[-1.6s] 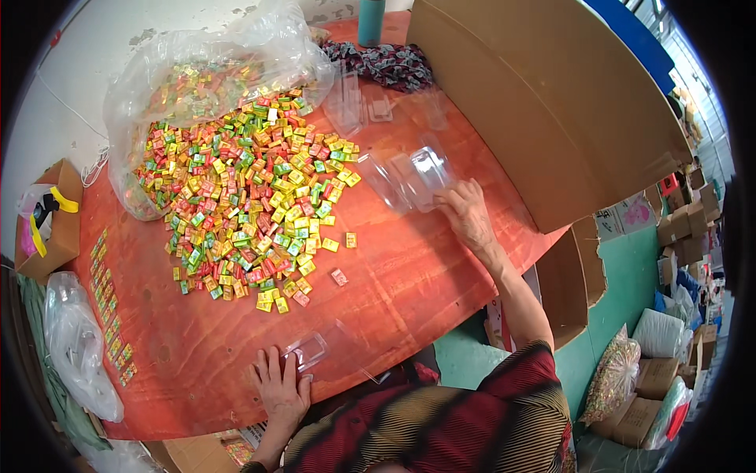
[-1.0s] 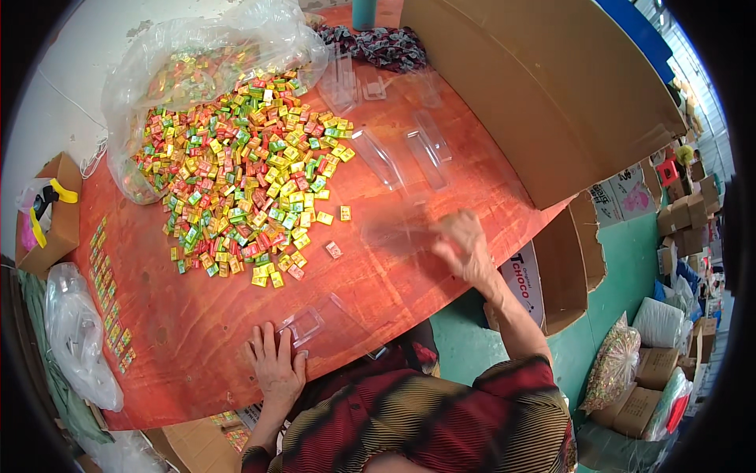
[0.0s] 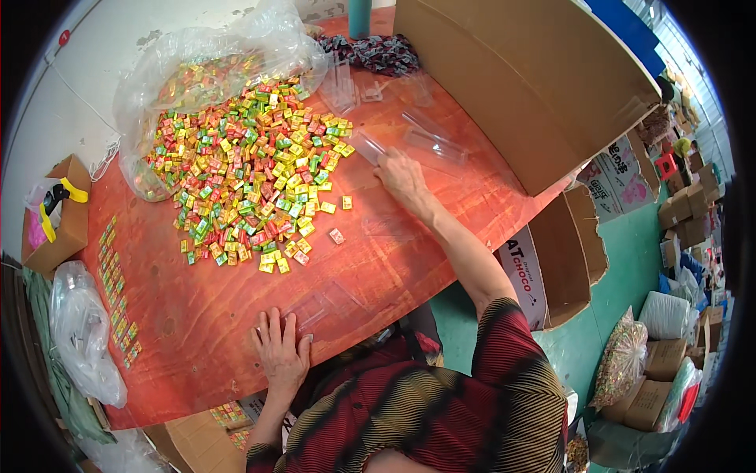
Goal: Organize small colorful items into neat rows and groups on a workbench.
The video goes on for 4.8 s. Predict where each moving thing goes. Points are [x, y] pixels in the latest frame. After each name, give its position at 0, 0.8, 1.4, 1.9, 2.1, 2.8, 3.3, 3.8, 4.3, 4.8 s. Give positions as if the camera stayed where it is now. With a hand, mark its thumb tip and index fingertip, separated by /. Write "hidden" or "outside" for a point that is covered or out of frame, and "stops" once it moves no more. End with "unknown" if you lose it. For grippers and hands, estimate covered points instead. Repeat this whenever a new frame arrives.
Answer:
clear plastic tray: [302, 316] [302, 316] [302, 316] [275, 331] [272, 346] [290, 345] [288, 345] [292, 337] [288, 344] [288, 344]
clear plastic tray: [347, 302] [347, 302] [347, 302] [324, 305] [317, 312] stops
clear plastic tray: [376, 154] [401, 162] [398, 259] [410, 255] [410, 255] [408, 239] [401, 243] [399, 231] hidden hidden
right hand: [380, 173]/[384, 169] [427, 165]/[432, 165] [425, 267]/[424, 256] [363, 315]/[349, 295] [367, 300]/[340, 287] [435, 253]/[421, 241] [425, 235]/[417, 219] [416, 204]/[410, 188] [327, 259]/[315, 241] [294, 219]/[282, 209]

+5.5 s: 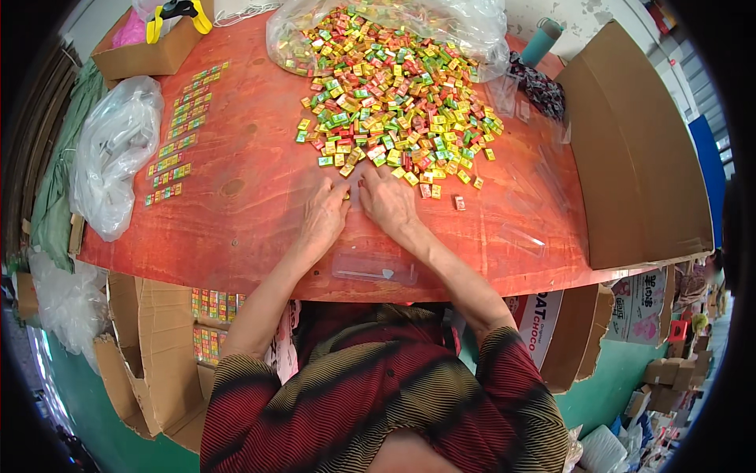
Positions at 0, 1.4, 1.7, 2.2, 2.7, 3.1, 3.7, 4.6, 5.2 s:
left hand: [347, 203]/[350, 190] [373, 201]/[370, 176] [364, 203]/[362, 180] [352, 210]/[348, 176] [333, 195]/[331, 167] [325, 173]/[328, 151] [340, 204]/[338, 189] [335, 205]/[337, 179] [367, 208]/[369, 182]
right hand: [370, 187]/[372, 175] [382, 162]/[390, 157] [387, 166]/[391, 159] [364, 179]/[370, 166] [371, 179]/[369, 163] [370, 193]/[365, 179] [354, 177]/[351, 171] [378, 192]/[370, 172] [382, 202]/[377, 183]

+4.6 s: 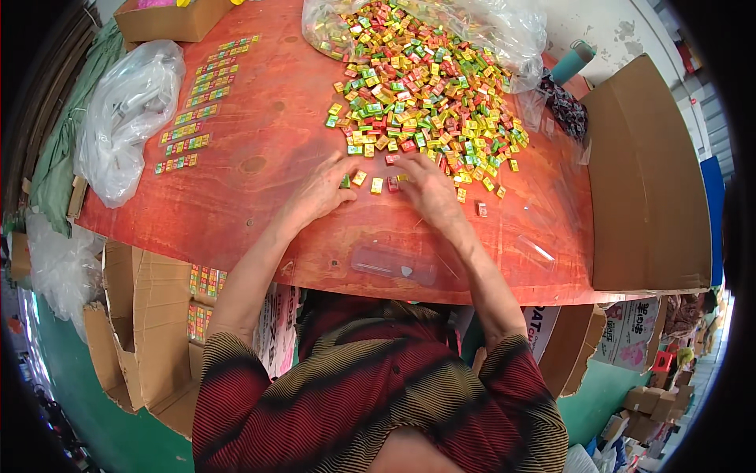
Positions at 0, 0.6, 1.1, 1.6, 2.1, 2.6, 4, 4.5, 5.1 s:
small pink-red candy box: [482, 208] [482, 208] [482, 208] [482, 208] [482, 208] [433, 204] [430, 205] [430, 201] [430, 199]
small red candy box: [392, 184] [394, 188] [397, 196] [402, 196] [402, 196] [404, 196] hidden [405, 196] [408, 196]
left hand: [355, 195]/[360, 169] [387, 202]/[391, 176] [394, 208]/[398, 186] [398, 209]/[403, 187] stops
right hand: [400, 188]/[395, 166] [402, 198]/[399, 178] [442, 198]/[442, 185] [454, 209]/[458, 196] [440, 217]/[449, 198] [437, 217]/[441, 192] [441, 202]/[449, 193] [434, 214]/[434, 191] [441, 213]/[447, 187]

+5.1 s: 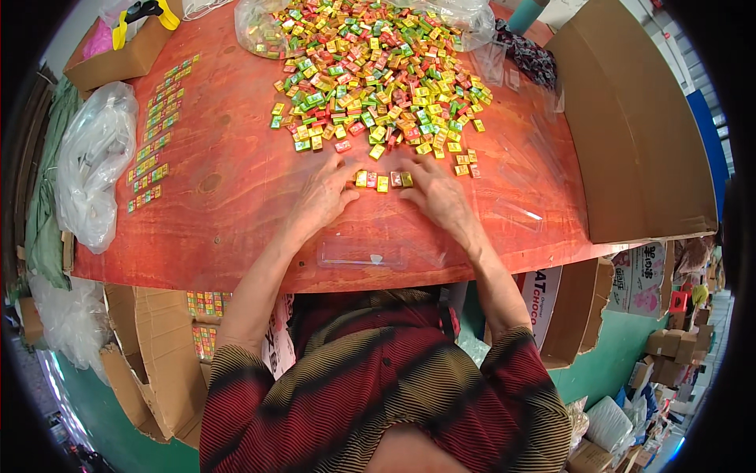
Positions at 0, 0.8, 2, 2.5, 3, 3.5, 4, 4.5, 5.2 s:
clear plastic tray: [361, 251] [361, 251] [347, 248] [357, 246] [327, 241] [323, 244] [293, 236] [265, 228] [252, 224]
clear plastic tray: [423, 248] hidden hidden hidden [396, 228] [396, 231] [402, 232] [374, 239] [375, 243]
small pink-red candy box: [396, 179] [373, 178] [361, 247] [353, 244] [344, 242] [344, 243] hidden hidden [268, 222]
small yellow candy box: [383, 183] [362, 179] [350, 247] [341, 244] [332, 241] [333, 243] hidden hidden [258, 223]
left hand: [361, 194]/[364, 168] [361, 189]/[364, 166] [354, 276]/[340, 238] [378, 278]/[364, 236] [333, 260]/[320, 221] [336, 268]/[321, 231] unknown
right hand: [410, 190]/[412, 163] [392, 191]/[384, 168] [380, 289]/[387, 247] [377, 292]/[387, 246] [398, 254]/[401, 221] [403, 258]/[405, 225] [402, 259]/[407, 226] [377, 262]/[373, 250] [365, 169]/[355, 158]

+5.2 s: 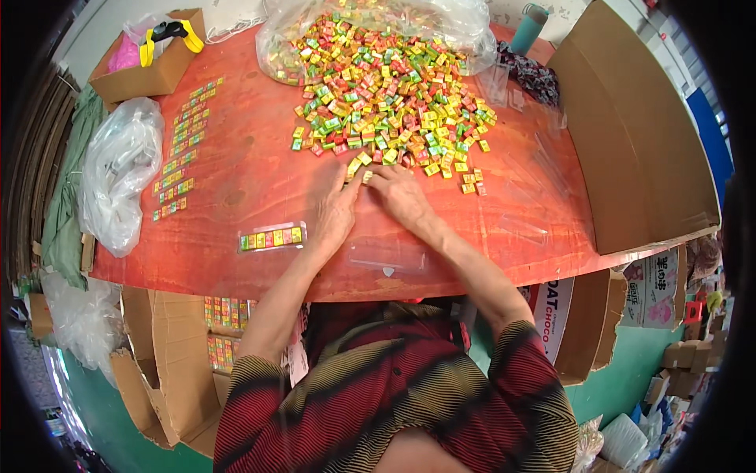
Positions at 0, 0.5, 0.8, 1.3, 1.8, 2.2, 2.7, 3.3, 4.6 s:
small red candy box: hidden hidden [398, 184] [398, 194] [398, 204] [400, 205] [402, 204] hidden hidden
small yellow candy box: hidden hidden hidden hidden hidden [412, 193] [418, 199] [418, 199] [409, 212]
left hand: [355, 195]/[358, 174] [352, 209]/[353, 186] [358, 212]/[358, 192] [375, 220]/[374, 196] [393, 219]/[395, 197] [399, 218]/[400, 196] [405, 215]/[409, 192] [408, 214]/[413, 197] [405, 224]/[407, 206]
right hand: [378, 190]/[368, 180] [382, 199]/[375, 184] [376, 207]/[374, 194] [397, 208]/[391, 193] [416, 182]/[422, 174] [417, 204]/[417, 195] [449, 204]/[451, 194] [432, 194]/[434, 178] [426, 225]/[427, 204]

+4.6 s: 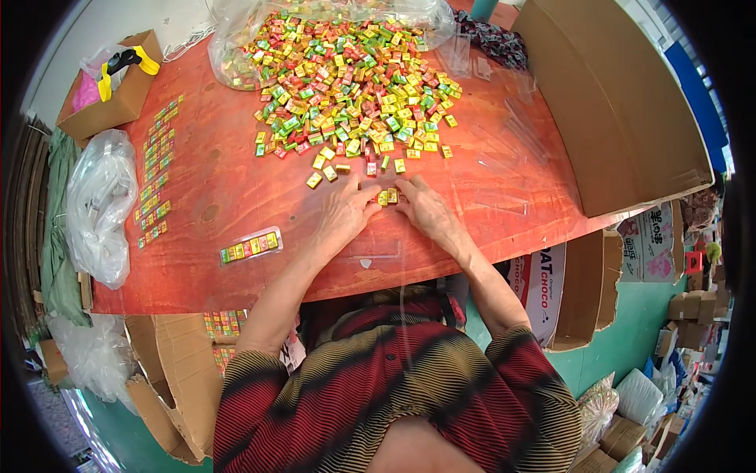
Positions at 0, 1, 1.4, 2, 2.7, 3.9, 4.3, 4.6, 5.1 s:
clear plastic tray: [252, 246] [252, 246] [252, 246] [252, 246] [252, 246] [249, 247] [219, 237] stops
clear plastic tray: [364, 250] [364, 250] [364, 250] [364, 250] [360, 249] [275, 273] [228, 255] stops
clear plastic tray: [501, 203] [501, 203] [501, 203] [501, 203] [501, 203] [501, 203] [503, 177] [449, 208] [406, 194]
small red candy box: hidden [356, 201] [356, 201] [356, 201] [357, 249] hidden hidden [226, 257] [226, 257]
small yellow candy box: [383, 197] [366, 201] [366, 201] [367, 199] [367, 248] hidden hidden hidden [232, 254]
left hand: [380, 210]/[380, 192] [364, 216]/[363, 192] [360, 216]/[359, 187] [360, 211]/[364, 192] [369, 284]/[350, 249] [305, 273]/[275, 247] [246, 250]/[229, 226] [292, 248]/[278, 226] [407, 261]/[409, 240]
right hand: [402, 209]/[401, 187] [388, 173]/[389, 156] [401, 204]/[391, 183] [393, 207]/[385, 189] [387, 293]/[394, 244] [364, 282]/[356, 249] [487, 197]/[504, 176] [438, 219]/[448, 197] [424, 214]/[417, 199]

